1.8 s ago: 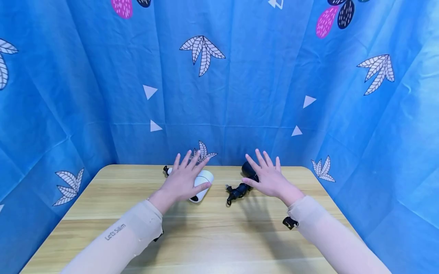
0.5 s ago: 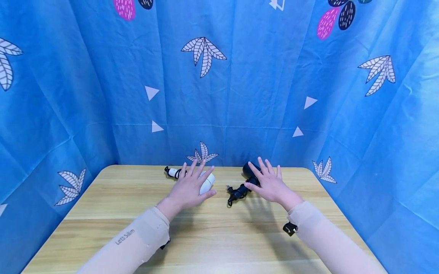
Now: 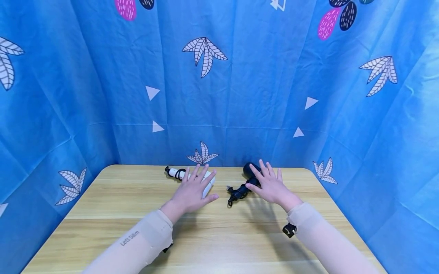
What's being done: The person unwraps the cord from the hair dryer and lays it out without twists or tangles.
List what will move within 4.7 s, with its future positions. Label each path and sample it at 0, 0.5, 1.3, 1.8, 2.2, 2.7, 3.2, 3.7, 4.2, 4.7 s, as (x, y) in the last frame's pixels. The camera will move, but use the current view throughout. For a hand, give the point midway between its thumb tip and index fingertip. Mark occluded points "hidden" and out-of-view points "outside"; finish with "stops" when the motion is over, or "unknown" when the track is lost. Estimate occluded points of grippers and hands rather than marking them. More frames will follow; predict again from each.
left hand: (214, 183) (216, 185) (220, 190) (223, 191) (225, 192) (227, 193) (229, 194) (232, 196) stops

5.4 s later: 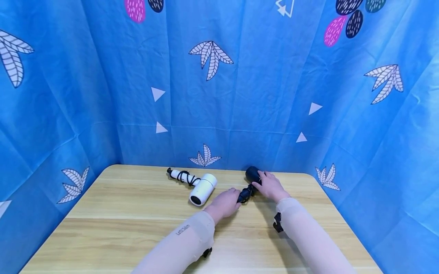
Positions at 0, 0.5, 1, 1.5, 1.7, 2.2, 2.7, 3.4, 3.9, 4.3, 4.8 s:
left hand: (238, 199) (236, 199) (235, 200) (237, 201) (237, 201) (236, 201) (234, 201) (232, 199) (231, 197) (230, 194) (230, 191)
right hand: (254, 177) (257, 177) (258, 178) (260, 180) (260, 181) (260, 184) (260, 186) (260, 189) (261, 187) stops

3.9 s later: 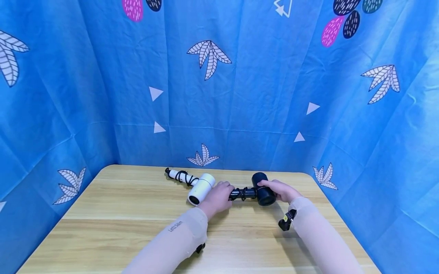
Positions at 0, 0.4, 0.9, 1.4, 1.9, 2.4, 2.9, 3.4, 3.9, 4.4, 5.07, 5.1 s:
left hand: (229, 197) (229, 194) (228, 191) (229, 189) (229, 189) (227, 188) (226, 187) stops

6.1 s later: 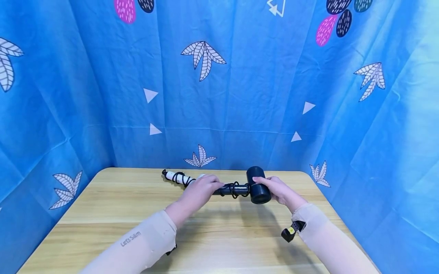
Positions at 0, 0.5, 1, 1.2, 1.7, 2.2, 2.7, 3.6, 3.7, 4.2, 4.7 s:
left hand: (217, 187) (215, 187) (214, 185) (212, 185) (209, 188) (207, 193) (212, 195) (212, 200) (212, 201) (214, 201) (214, 198)

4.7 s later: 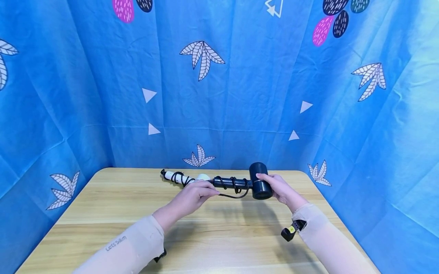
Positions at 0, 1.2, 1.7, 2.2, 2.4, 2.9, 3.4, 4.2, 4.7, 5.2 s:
black hair dryer with cord: (246, 183) (245, 189) (245, 190) (246, 191) (246, 192) (246, 193) (247, 192) (248, 190) (248, 186) (249, 183)
left hand: (214, 196) (214, 180) (215, 174) (212, 171) (210, 171) (208, 173) (207, 178) (208, 191) (207, 197) (209, 202)

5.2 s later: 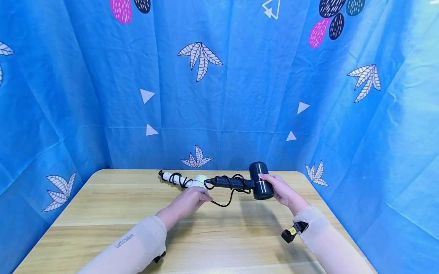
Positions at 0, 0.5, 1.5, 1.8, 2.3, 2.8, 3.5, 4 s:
black hair dryer with cord: (247, 183) (247, 182) (247, 185) (246, 188) (244, 192) (243, 195) stops
left hand: (207, 202) (209, 205) (214, 198) (216, 191) (216, 182) (217, 178) (214, 179) (212, 184)
right hand: (258, 177) (259, 176) (257, 178) (256, 180) (254, 182) stops

